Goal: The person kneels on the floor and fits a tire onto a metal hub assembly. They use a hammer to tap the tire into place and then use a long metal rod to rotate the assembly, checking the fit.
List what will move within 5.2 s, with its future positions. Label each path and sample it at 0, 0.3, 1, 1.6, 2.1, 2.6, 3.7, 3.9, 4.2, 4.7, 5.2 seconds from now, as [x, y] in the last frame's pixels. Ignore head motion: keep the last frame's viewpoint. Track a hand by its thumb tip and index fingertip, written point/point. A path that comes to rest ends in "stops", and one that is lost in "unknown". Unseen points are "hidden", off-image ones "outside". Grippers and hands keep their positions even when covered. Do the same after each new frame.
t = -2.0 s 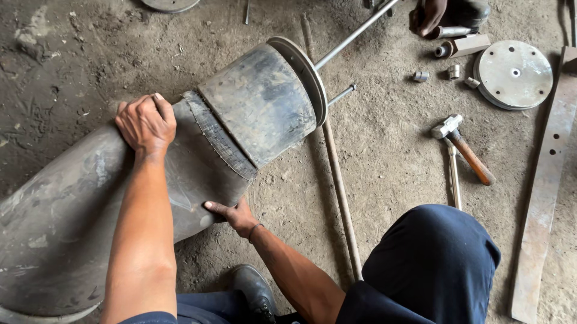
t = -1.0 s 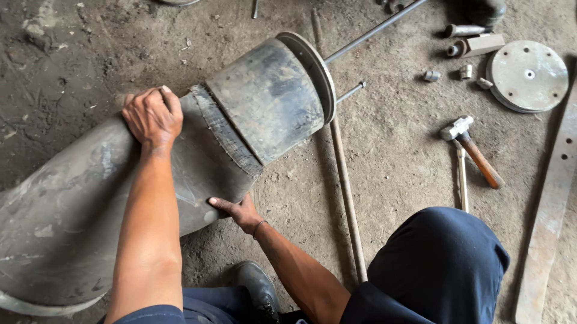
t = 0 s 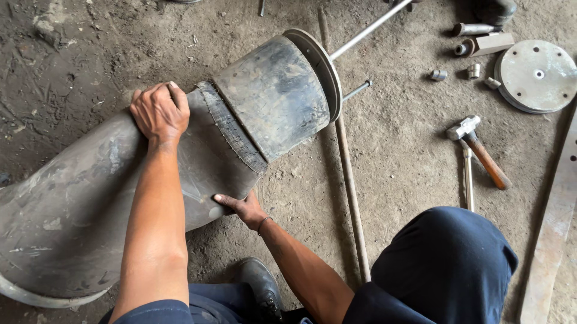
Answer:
grey rubber air spring sleeve: [115, 196] [172, 179] [174, 176] [196, 156] [213, 146] [196, 158] [133, 183] [133, 181] [127, 200] [131, 208] [137, 208]
left hand: [172, 85]/[173, 98] [168, 91]/[167, 97] [167, 96]/[167, 101] [192, 87]/[191, 94] unknown
right hand: [218, 198]/[229, 184] [223, 196]/[231, 185] [223, 200]/[231, 184] [231, 191]/[237, 202] [239, 177]/[240, 187] [237, 187]/[244, 199] [246, 189]/[250, 199] [252, 186]/[255, 196] [248, 190]/[252, 203] [239, 199]/[254, 210] [240, 203]/[257, 212]

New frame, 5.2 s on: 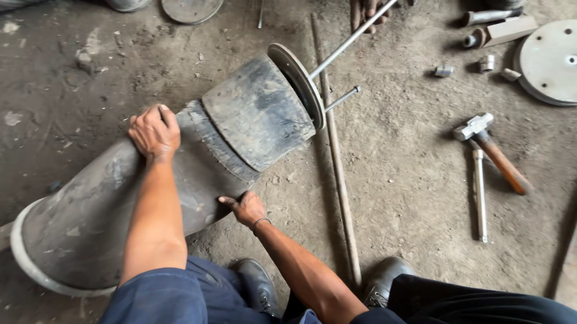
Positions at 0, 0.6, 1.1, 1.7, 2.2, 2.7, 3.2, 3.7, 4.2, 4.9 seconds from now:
right hand: [220, 201]/[240, 208] [219, 200]/[239, 208] [217, 199]/[227, 202] [216, 200]/[227, 202] [214, 202]/[223, 201] stops

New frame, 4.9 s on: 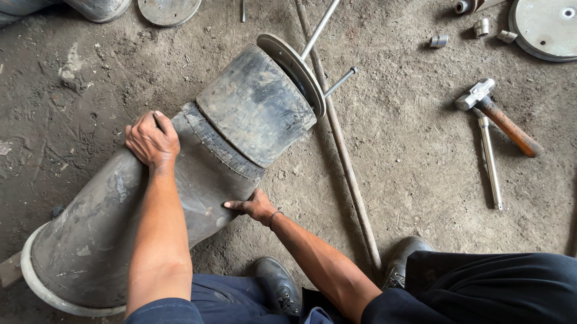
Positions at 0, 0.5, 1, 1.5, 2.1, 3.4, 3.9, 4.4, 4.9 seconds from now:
right hand: [227, 206]/[235, 197] [226, 206]/[234, 197] [225, 202]/[229, 200] [224, 203]/[233, 196] [225, 205]/[234, 198] [225, 206]/[232, 204] [225, 208]/[232, 208] stops

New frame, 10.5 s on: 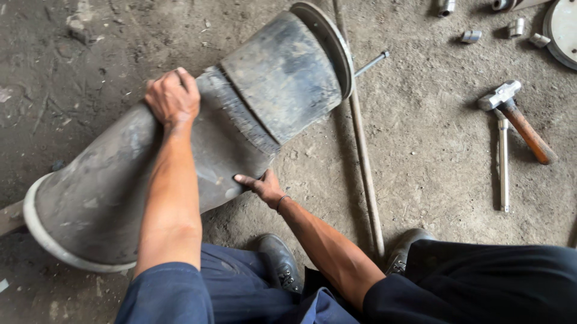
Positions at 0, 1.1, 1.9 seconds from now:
grey rubber air spring sleeve: [144, 171] [92, 185] [75, 225]
left hand: [183, 68]/[184, 82] outside outside
right hand: [237, 178]/[245, 178] [150, 213]/[162, 184] [163, 193]/[164, 183]

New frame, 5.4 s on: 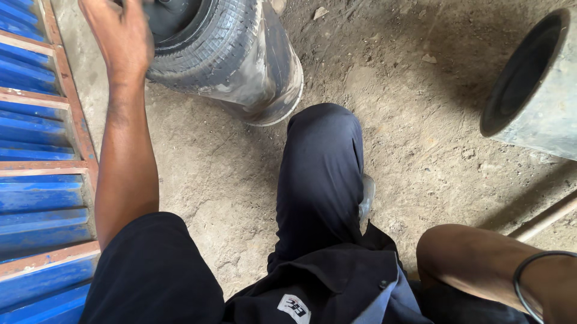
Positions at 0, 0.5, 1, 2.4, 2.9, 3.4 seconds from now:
grey rubber air spring sleeve: hidden [200, 30] [206, 35] [361, 51] [365, 69] [407, 78]
metal cylinder hub with round end plate: [536, 86] [536, 86] [536, 86] [536, 86] outside outside

